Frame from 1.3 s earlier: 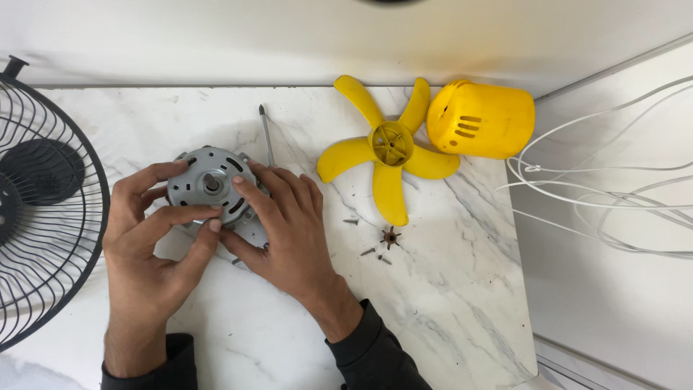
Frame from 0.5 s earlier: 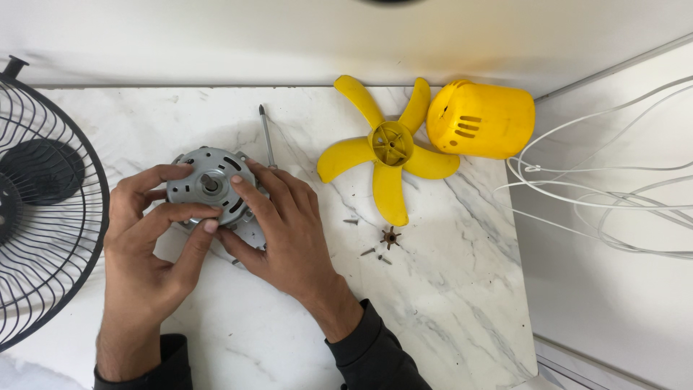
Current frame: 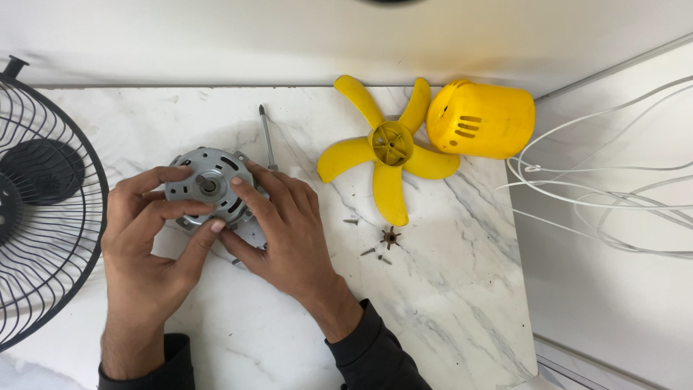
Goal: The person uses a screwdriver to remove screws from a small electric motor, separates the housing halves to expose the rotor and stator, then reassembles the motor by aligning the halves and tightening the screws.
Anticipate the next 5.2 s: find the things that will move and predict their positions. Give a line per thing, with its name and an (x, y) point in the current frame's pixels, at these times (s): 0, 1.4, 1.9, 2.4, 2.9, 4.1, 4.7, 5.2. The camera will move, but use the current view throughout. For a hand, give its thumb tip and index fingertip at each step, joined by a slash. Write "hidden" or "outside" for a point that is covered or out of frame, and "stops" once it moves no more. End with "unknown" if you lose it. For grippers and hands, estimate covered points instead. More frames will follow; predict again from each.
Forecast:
electric motor body with copper windings and shaft: (208, 192) (208, 192) (208, 193) (207, 191) (210, 189) (206, 191) (202, 200) (179, 190)
red and black screwdriver: (272, 165) (272, 165) (272, 165) (272, 165) (276, 189) (336, 169) (352, 177) (348, 182)
left hand: (223, 222)/(208, 206) (220, 226)/(216, 210) (210, 222)/(208, 208) (226, 224)/(204, 201) (203, 209)/(191, 199) (220, 222)/(181, 173) (247, 217)/(165, 160) (230, 200)/(160, 170)
right hand: (219, 233)/(236, 177) (220, 235)/(237, 177) (219, 238)/(242, 182) (234, 231)/(267, 170) (291, 212)/(272, 205) (343, 176)/(350, 155) (394, 168)/(374, 154) (393, 168)/(370, 153)

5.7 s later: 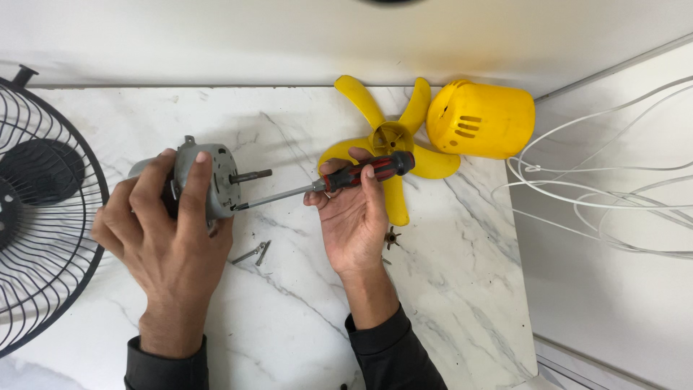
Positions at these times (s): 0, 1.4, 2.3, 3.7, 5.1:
left hand: (203, 201)/(203, 169) (245, 202)/(216, 166) (240, 213)/(241, 211) (234, 213)/(238, 203) (236, 206)/(237, 202)
right hand: (374, 171)/(354, 154) (368, 165)/(358, 150) (339, 182)/(365, 126) (345, 198)/(349, 173) (372, 199)/(362, 170)

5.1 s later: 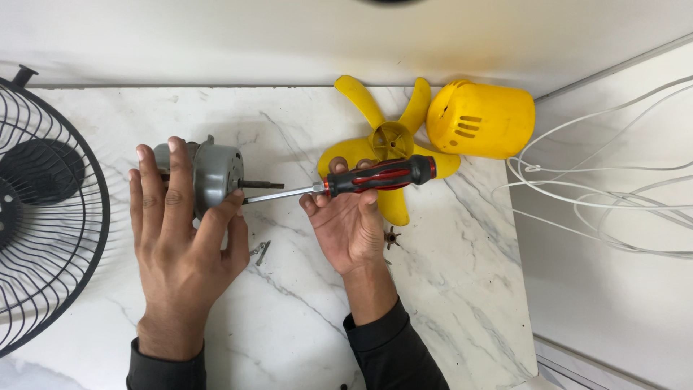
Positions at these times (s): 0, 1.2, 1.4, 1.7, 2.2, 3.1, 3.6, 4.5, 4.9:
left hand: (235, 205)/(237, 201) (232, 207)/(238, 189) (230, 203)/(238, 190) (242, 207)/(238, 186) (245, 205)/(240, 190) (235, 206)/(241, 185) (230, 202)/(238, 196) (234, 204)/(238, 189) (231, 204)/(235, 194)

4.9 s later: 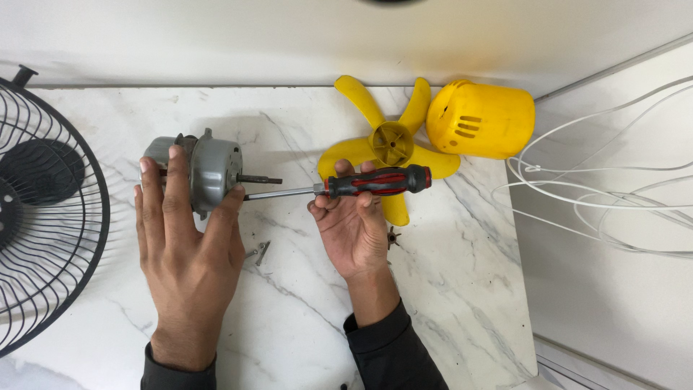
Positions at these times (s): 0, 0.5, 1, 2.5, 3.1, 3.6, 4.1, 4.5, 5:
left hand: (232, 204)/(235, 195) (235, 206)/(231, 187) (240, 206)/(230, 184) (237, 198)/(233, 185) (236, 206)/(236, 189) (238, 205)/(235, 178) (235, 201)/(238, 189) (242, 199)/(240, 193) (233, 197)/(228, 206)
right hand: (367, 200)/(365, 170) (369, 196)/(371, 165) (363, 197)/(365, 166) (352, 186)/(355, 156) (371, 177)/(351, 146) (349, 185)/(363, 139) (361, 179)/(353, 152) (358, 186)/(369, 162) (361, 186)/(366, 159)

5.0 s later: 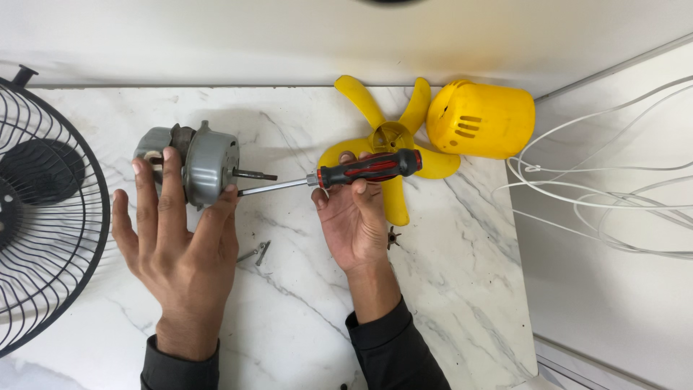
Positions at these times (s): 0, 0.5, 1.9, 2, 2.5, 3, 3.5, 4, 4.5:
gray metal motor end cover: (211, 167) (213, 169) (210, 169) (209, 170) (210, 171) (221, 165) (223, 165) (229, 166) (243, 164)
red and black screwdriver: (332, 175) (331, 177) (298, 169) (287, 170) (282, 172) (296, 159) stops
left hand: (232, 196)/(227, 205) (228, 196)/(227, 200) (230, 201)/(225, 202) (229, 202)/(224, 193) (220, 212)/(205, 177) (229, 203)/(226, 179) (229, 202)/(225, 180) (239, 205)/(212, 180) (219, 203)/(196, 165)
right hand: (360, 184)/(366, 158) (359, 182)/(359, 157) (278, 202)/(284, 189) (270, 216)/(277, 197) (274, 217)/(276, 190) (249, 215)/(248, 186) (250, 201)/(250, 187) (253, 199)/(252, 187) (275, 191)/(270, 180)

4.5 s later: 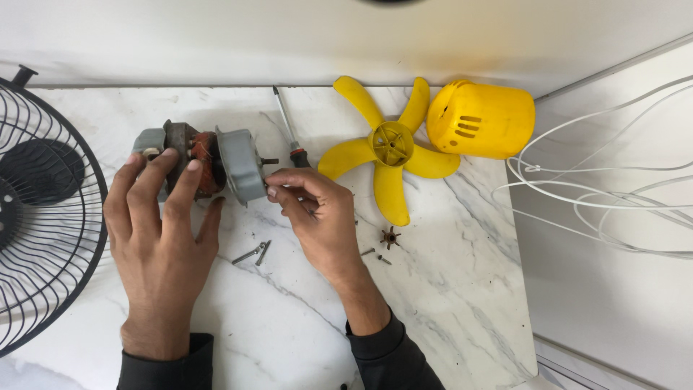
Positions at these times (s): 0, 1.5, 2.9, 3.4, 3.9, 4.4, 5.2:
electric motor body with copper windings and shaft: (180, 161) (199, 165) (192, 165) stops
gray metal motor end cover: (241, 166) (293, 155) (267, 208) (244, 238) (248, 233) (256, 236) (254, 244)
left hand: (219, 204)/(195, 167) (236, 188)/(159, 166) (281, 231)/(226, 183) (272, 274)/(201, 178) (277, 269)/(211, 188) (286, 272)/(231, 198) (272, 284)/(223, 192)
right hand: (274, 192)/(269, 181) (325, 166)/(337, 172) (306, 193)/(324, 190) (272, 210)/(295, 210) (274, 206)/(274, 195) (278, 200)/(269, 192) (276, 208)/(277, 185)

